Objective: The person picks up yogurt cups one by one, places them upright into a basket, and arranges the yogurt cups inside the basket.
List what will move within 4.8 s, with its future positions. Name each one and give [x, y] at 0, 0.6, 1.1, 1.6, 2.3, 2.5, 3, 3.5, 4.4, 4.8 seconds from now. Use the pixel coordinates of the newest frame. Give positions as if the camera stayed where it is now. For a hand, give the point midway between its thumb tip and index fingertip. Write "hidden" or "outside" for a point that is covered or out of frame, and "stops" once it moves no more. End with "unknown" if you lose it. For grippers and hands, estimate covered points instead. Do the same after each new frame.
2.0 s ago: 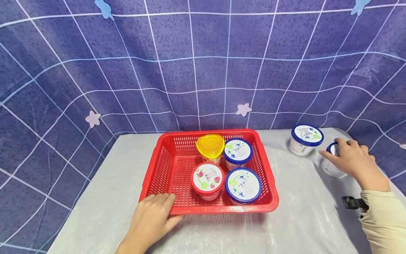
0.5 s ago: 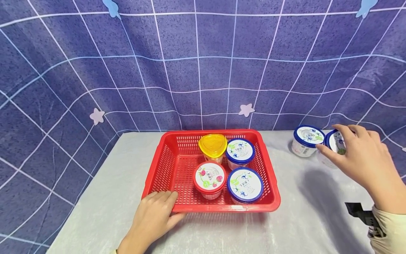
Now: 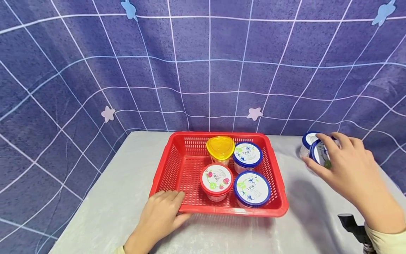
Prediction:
white yogurt cup with blue-rimmed lid: [322, 155] [289, 147] [245, 148] [218, 144] [192, 141] [188, 142] [186, 149] [188, 155] stops
right hand: [308, 147] [272, 144] [230, 146] [202, 146] [174, 141] [171, 142] [169, 148] [171, 156] [180, 154] [225, 144]

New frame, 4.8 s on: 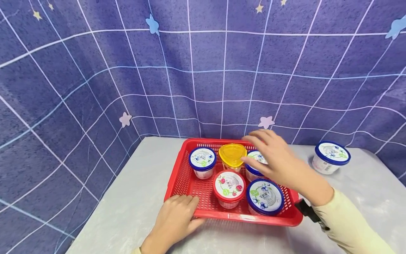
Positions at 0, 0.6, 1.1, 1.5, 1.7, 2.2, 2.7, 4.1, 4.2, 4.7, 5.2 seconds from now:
white yogurt cup with blue-rimmed lid: [331, 157] [331, 157] [331, 157] [331, 157] [331, 157] [331, 153] [332, 153] [320, 137] [312, 140] [257, 155] [210, 162]
right hand: [239, 150] [291, 143] [317, 133] [319, 138] [317, 143] [315, 146] [318, 144] [302, 133] [295, 136] [249, 145] [197, 161]

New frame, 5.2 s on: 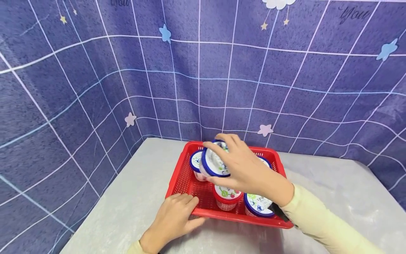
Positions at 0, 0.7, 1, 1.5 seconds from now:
white yogurt cup with blue-rimmed lid: [216, 161] [191, 187] stops
left hand: [197, 213] [163, 200] [164, 199] [168, 199]
right hand: [202, 160] [177, 191] [177, 191] [181, 191]

